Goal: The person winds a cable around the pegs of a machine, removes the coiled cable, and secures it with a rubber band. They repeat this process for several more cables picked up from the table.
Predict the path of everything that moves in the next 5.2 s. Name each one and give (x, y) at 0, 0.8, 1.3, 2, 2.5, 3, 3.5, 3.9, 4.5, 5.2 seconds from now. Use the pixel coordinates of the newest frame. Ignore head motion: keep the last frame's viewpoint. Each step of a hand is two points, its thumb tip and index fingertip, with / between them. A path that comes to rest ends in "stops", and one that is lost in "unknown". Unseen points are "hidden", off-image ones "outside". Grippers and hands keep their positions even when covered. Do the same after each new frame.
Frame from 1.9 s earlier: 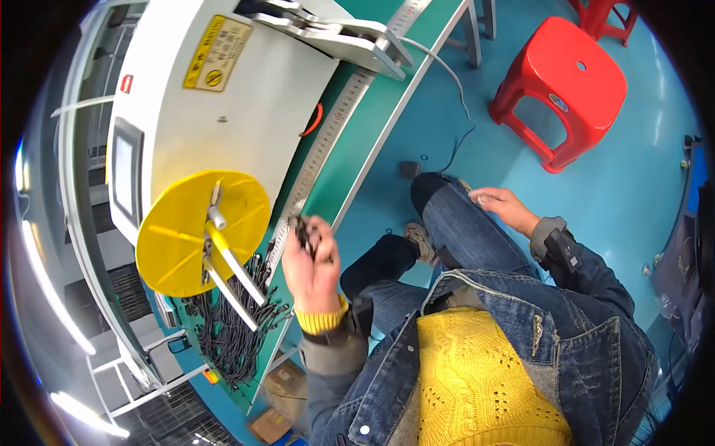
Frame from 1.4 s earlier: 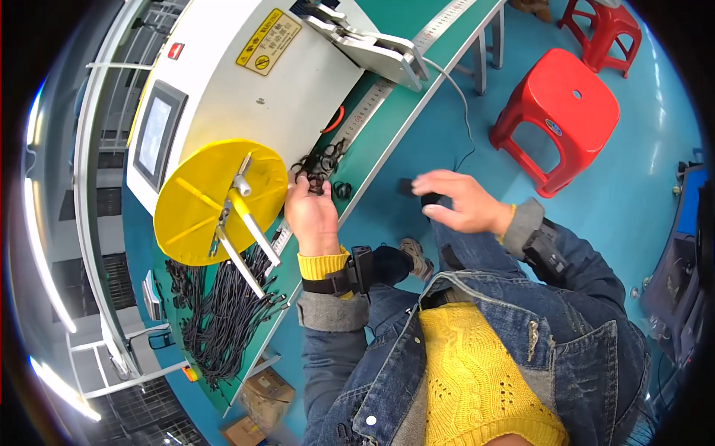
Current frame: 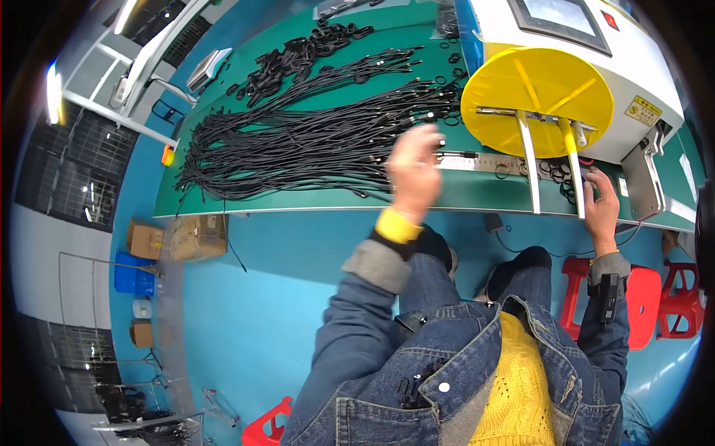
black cable: hidden (303, 178) (288, 180) (511, 225) (547, 156) (541, 124) (509, 121) (531, 131) (537, 162) (545, 164)
left hand: (428, 147)/(437, 137) (305, 178)/(300, 172) (277, 188)/(279, 181) (515, 247)/(520, 234) (526, 158)/(528, 143) (522, 129)/(521, 119) (485, 137)/(482, 130) (499, 144)/(500, 127) (507, 178)/(509, 156) (524, 173)/(526, 120)
right hand: (589, 185)/(590, 176) (590, 219)/(590, 211) (578, 221)/(579, 212) (600, 244)/(611, 222) (571, 180)/(582, 164) (554, 149)/(562, 166) (564, 245)/(569, 258) (557, 258)/(561, 269) (554, 253)/(559, 263) (545, 183)/(581, 142)

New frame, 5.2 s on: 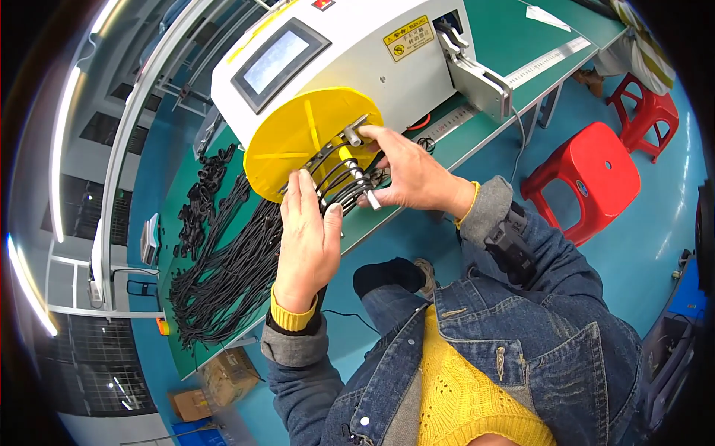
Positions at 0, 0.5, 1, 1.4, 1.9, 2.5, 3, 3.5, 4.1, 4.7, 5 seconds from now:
black cable: (344, 184) (351, 186) (398, 257) (410, 277) (409, 270) (403, 278) (401, 279) (357, 250) (376, 259) (400, 262) (387, 263)
black rubber band: hidden hidden hidden hidden hidden hidden hidden hidden (399, 253) (389, 266) (390, 258)
left hand: (330, 208)/(303, 173) (340, 207)/(328, 180) (391, 268)/(379, 250) (422, 274)/(428, 276) (429, 287)/(423, 283) (414, 284)/(420, 289) (416, 290)/(419, 292) (383, 246)/(381, 247) (393, 261)/(393, 261) (415, 277)/(397, 248) (415, 274)/(395, 247)
right hand: (360, 194)/(364, 134) (355, 210)/(358, 157) (401, 252)/(407, 234) (417, 272)/(419, 261) (405, 273)/(404, 260) (412, 271)/(409, 271) (408, 271)/(402, 264) (380, 218)/(382, 212) (409, 258)/(403, 261) (406, 286)/(382, 252) (402, 279)/(386, 250)

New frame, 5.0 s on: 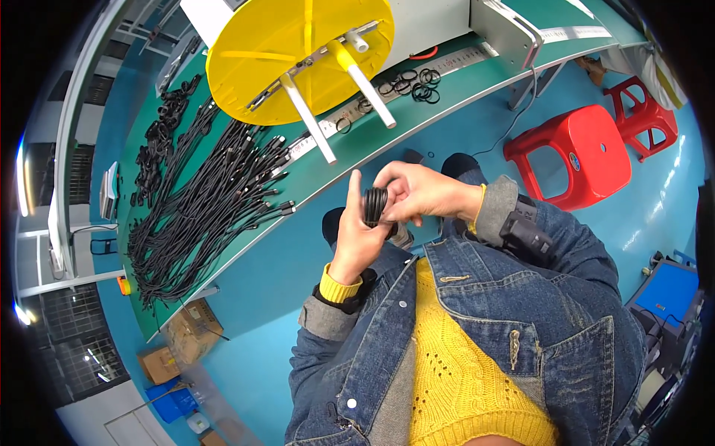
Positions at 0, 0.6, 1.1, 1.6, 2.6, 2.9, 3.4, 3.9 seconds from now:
black cable: hidden hidden hidden (235, 231) (394, 145) (332, 85) (305, 73) (311, 100)
left hand: (405, 222)/(383, 188) (398, 220)/(389, 212) (170, 214)/(155, 221) (233, 236)/(228, 235) (368, 183)/(371, 174) (303, 109)/(298, 109) (279, 117)/(276, 115) (286, 140)/(275, 121)
right hand: (392, 227)/(374, 191) (364, 229)/(378, 207) (387, 239)/(399, 236) (400, 236)/(406, 232) (424, 149)/(411, 111) (378, 85)/(383, 75) (422, 92)/(429, 91) (447, 152)/(450, 151)

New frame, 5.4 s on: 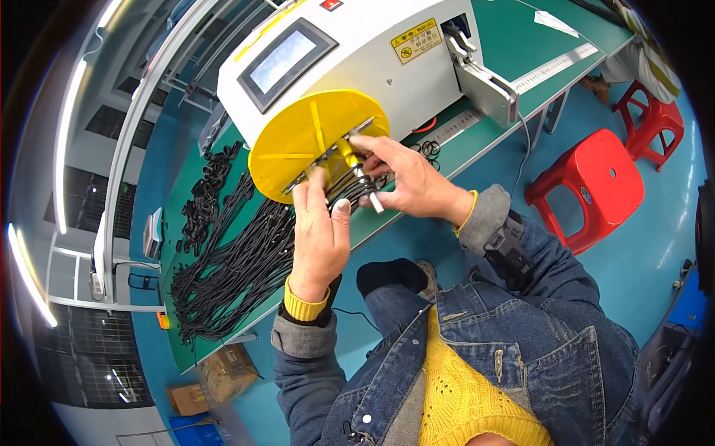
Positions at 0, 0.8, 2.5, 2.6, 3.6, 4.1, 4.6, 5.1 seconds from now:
black cable: (347, 186) (409, 264) (363, 278) (362, 279) (403, 281) (398, 282) (407, 299) (411, 278)
black rubber band: hidden hidden hidden hidden (407, 279) (399, 277) (408, 295) hidden
left hand: (344, 203)/(323, 175) (415, 273)/(397, 262) (373, 276)/(382, 278) (369, 274)/(379, 276) (420, 296)/(417, 295) (382, 261)/(413, 277) (408, 275)/(421, 301) (426, 287)/(427, 289)
right hand: (364, 208)/(362, 138) (411, 257)/(414, 240) (366, 216)/(364, 204) (363, 217)/(362, 206) (410, 279)/(399, 269) (410, 271)/(409, 257) (417, 279)/(421, 270) (409, 280)/(410, 269)

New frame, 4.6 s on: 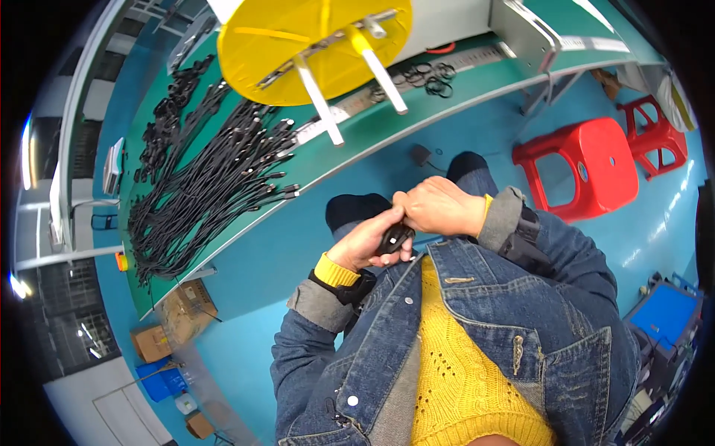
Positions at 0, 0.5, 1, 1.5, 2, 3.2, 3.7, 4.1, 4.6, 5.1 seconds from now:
black cable: (394, 237) (402, 214) (400, 221) hidden hidden hidden hidden hidden hidden hidden
bundle of long black cables: (210, 190) (210, 190) (210, 190) (210, 190) (210, 190) (210, 190) (229, 237) (217, 198) (208, 196) (214, 197)
left hand: (401, 209)/(411, 242) (420, 226)/(418, 229) (415, 233)/(408, 230) (414, 232)/(406, 233) (241, 196)/(230, 182) (223, 290)/(235, 284) (186, 255)/(197, 242) (179, 266)/(191, 268) (164, 256)/(173, 259) (159, 245)/(159, 245)
right hand: (409, 215)/(414, 206) (400, 215)/(403, 202) (404, 219)/(402, 205) (386, 227)/(394, 213) (394, 232)/(402, 232) (340, 209)/(332, 201) (270, 281)/(263, 259) (228, 190)/(227, 187) (254, 199)/(222, 170) (254, 199)/(228, 176)

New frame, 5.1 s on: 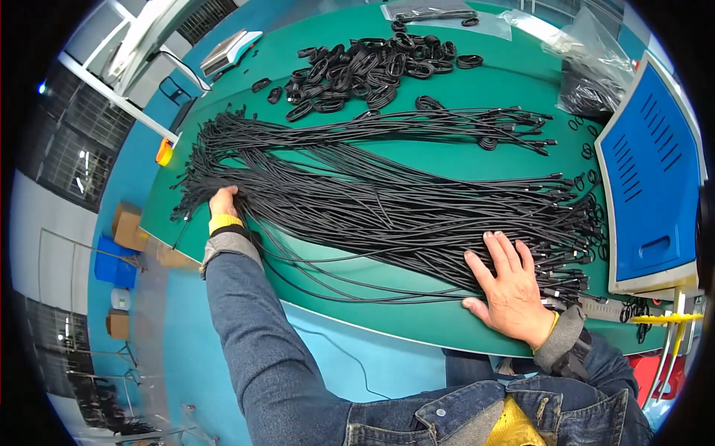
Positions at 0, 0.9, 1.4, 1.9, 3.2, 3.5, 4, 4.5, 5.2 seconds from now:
bundle of long black cables: (380, 212) (396, 188) stops
black cable: hidden (271, 310) outside (510, 397) hidden hidden (570, 416) (653, 400) (664, 324)
left hand: (238, 180)/(237, 180) (273, 319)/(294, 329) outside (376, 264)/(408, 260) unknown
right hand: (476, 300)/(477, 252) (477, 259)/(473, 229) (479, 319)/(471, 281) outside unknown

